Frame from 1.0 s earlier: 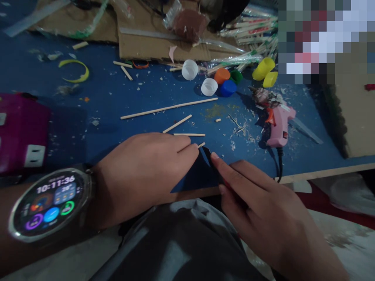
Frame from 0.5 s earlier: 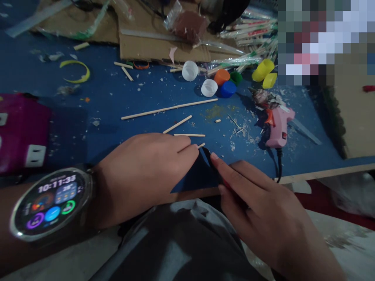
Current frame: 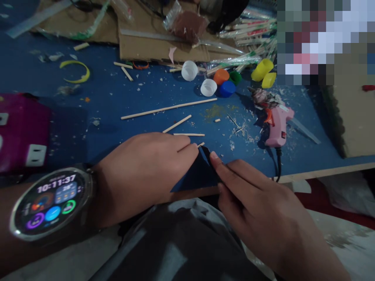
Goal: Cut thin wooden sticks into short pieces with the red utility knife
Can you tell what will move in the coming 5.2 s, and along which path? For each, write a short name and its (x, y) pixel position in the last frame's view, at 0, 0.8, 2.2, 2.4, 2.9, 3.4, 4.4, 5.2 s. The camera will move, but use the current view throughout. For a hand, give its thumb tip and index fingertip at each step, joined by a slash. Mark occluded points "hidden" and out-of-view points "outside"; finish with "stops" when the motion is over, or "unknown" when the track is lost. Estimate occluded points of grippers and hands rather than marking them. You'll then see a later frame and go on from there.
red utility knife: (218, 173) (214, 168) (212, 168) (212, 168) (228, 182) (225, 177) stops
right hand: (224, 181)/(207, 157) (223, 185)/(207, 161) (227, 188)/(206, 164) (226, 190)/(205, 166) (226, 183)/(207, 158) (223, 176)/(208, 147) (219, 175)/(205, 145) (220, 174)/(205, 145)

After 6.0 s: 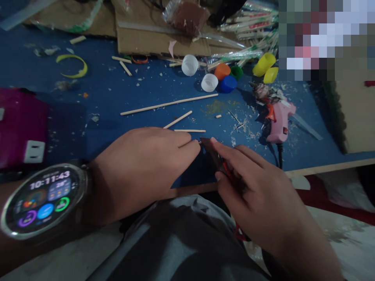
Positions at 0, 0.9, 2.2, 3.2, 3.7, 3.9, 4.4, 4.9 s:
red utility knife: (225, 169) (226, 173) (224, 184) (230, 170) (232, 160) (232, 144) (221, 92) (226, 100)
short wooden stick: (200, 142) (199, 141) hidden hidden (195, 129) (194, 115) (171, 89) (182, 97)
left hand: (202, 181)/(186, 161) (208, 177)/(187, 163) (188, 152)/(188, 161) (188, 150)/(189, 156) (192, 132)/(171, 149) (196, 117)/(184, 143) (177, 81)/(175, 127) (177, 91)/(180, 134)
right hand: (224, 169)/(208, 140) (220, 167)/(204, 140) (221, 178)/(205, 150) (225, 167)/(205, 141) (222, 156)/(204, 121) (222, 147)/(205, 108) (217, 112)/(184, 83) (216, 109)/(197, 82)

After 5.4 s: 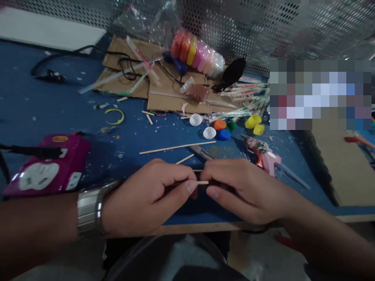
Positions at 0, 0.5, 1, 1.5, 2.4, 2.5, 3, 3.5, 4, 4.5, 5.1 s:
red utility knife: (205, 155) (205, 155) (205, 155) (205, 155) (205, 155) (205, 155) (205, 155) (205, 155) (205, 155) (221, 165) (226, 155)
short wooden stick: (200, 183) (206, 196) (207, 195) (203, 193) (207, 199) (209, 202) (209, 203) (209, 205) (205, 184) (181, 146) (177, 147)
left hand: (196, 182)/(190, 203) (208, 196)/(190, 216) (207, 196)/(189, 213) (205, 194)/(180, 207) (208, 200)/(181, 216) (210, 204)/(181, 221) (215, 207)/(183, 221) (219, 213)/(184, 223) (204, 184)/(191, 204) (185, 149)/(191, 161) (182, 145)/(181, 167)
right hand: (206, 192)/(205, 198) (206, 205)/(212, 223) (206, 203)/(207, 222) (204, 200)/(220, 214) (206, 211)/(230, 219) (207, 214)/(233, 221) (206, 223)/(229, 228) (208, 222)/(224, 230) (222, 206)/(213, 208) (216, 169)/(218, 156) (214, 156)/(203, 145)

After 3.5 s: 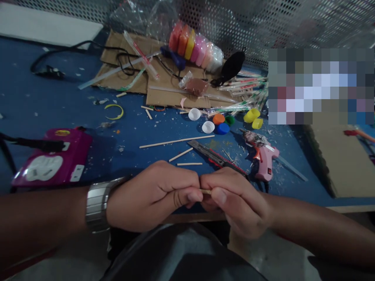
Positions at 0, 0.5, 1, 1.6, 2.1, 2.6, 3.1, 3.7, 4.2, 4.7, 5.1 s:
red utility knife: (217, 160) (217, 160) (219, 159) (223, 147) (207, 155) (207, 155) (208, 154) (208, 159) (206, 157) (206, 161) (205, 161)
short wooden stick: (206, 192) (202, 174) (178, 138) (175, 139) (177, 144) (178, 143) (177, 142) (180, 148) (178, 145) (183, 150) (183, 150)
left hand: (214, 198)/(182, 209) (201, 173)/(189, 193) (182, 140)/(188, 152) (179, 137)/(178, 158) (179, 146)/(178, 164) (178, 145)/(176, 166) (178, 145)/(175, 167) (180, 152)/(180, 171) (180, 148)/(177, 170) (182, 157)/(181, 174) (179, 157)/(180, 175)
right hand: (204, 208)/(220, 215) (216, 190)/(209, 196) (214, 162)/(216, 150) (211, 148)/(201, 138) (207, 165)/(191, 143) (207, 163)/(192, 142) (207, 161)/(191, 143) (207, 167)/(190, 147) (206, 162)/(190, 145) (204, 169)/(188, 148) (206, 170)/(188, 148)

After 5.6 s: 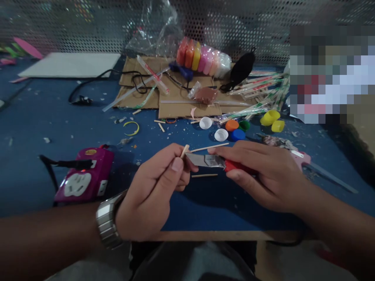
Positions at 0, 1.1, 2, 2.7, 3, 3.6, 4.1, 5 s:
red utility knife: (226, 164) (223, 164) (222, 165) (221, 170) (222, 171) (233, 148) (230, 161) (209, 164)
short wooden stick: (184, 153) (184, 152) (183, 151) (201, 158) (202, 159) (177, 143) (195, 161) (210, 199)
left hand: (187, 152)/(195, 174) (193, 153)/(192, 179) (191, 153)/(191, 175) (198, 165)/(197, 181) (199, 167)/(201, 182) (188, 142)/(187, 165) (192, 158)/(199, 181) (206, 203)/(197, 217)
right hand: (226, 170)/(209, 153) (222, 173)/(206, 154) (223, 173)/(206, 156) (221, 178)/(205, 158) (223, 178)/(205, 158) (229, 158)/(215, 141) (220, 162)/(230, 165) (212, 204)/(219, 213)

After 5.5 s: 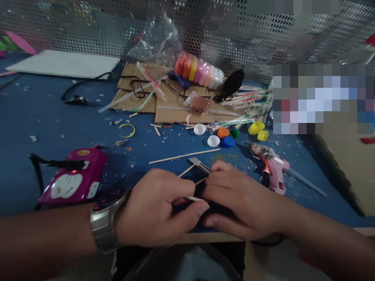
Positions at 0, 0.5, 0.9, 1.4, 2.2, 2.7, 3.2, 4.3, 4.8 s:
red utility knife: (203, 166) (203, 166) (203, 166) (203, 166) (203, 166) (229, 193) (243, 206) (231, 233) (230, 235)
short wooden stick: (196, 199) (203, 200) (206, 204) (208, 199) (211, 192) (206, 195) (203, 191) stops
left hand: (204, 202)/(176, 213) (198, 200)/(188, 213) (203, 202)/(189, 215) (217, 213)/(190, 218) (202, 192)/(196, 203) (200, 202)/(201, 198) (197, 199)/(192, 203) stops
right hand: (202, 225)/(205, 212) (204, 207)/(210, 215) (209, 207)/(216, 221) (212, 214)/(230, 229) (218, 192)/(233, 206) (228, 192)/(225, 166) (246, 213)/(233, 188) (242, 248)/(218, 204) (242, 253)/(218, 206)

